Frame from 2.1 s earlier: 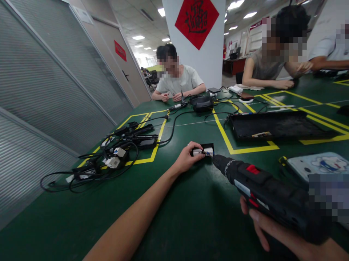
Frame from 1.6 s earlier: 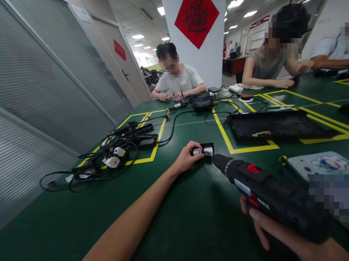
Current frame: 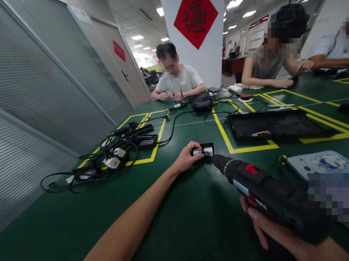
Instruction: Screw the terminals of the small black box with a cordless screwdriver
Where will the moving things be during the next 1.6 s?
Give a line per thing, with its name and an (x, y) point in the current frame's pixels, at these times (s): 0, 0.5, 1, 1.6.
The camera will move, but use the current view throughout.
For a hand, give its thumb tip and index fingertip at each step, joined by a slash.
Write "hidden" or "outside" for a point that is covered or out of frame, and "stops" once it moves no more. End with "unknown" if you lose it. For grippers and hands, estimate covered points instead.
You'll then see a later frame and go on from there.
black and red cordless screwdriver: (269, 196) (269, 194) (269, 196) (259, 201)
right hand: (243, 209)/(242, 210) (243, 209)/(240, 204) (245, 209)/(241, 205) (238, 212)/(233, 210)

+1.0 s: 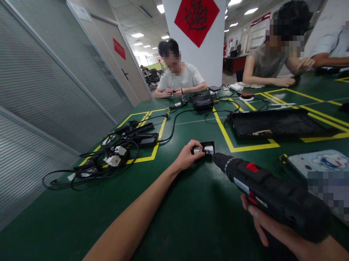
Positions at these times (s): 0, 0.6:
black and red cordless screwdriver: (270, 194) (259, 199)
right hand: (246, 206)/(242, 202) (239, 210)/(234, 207)

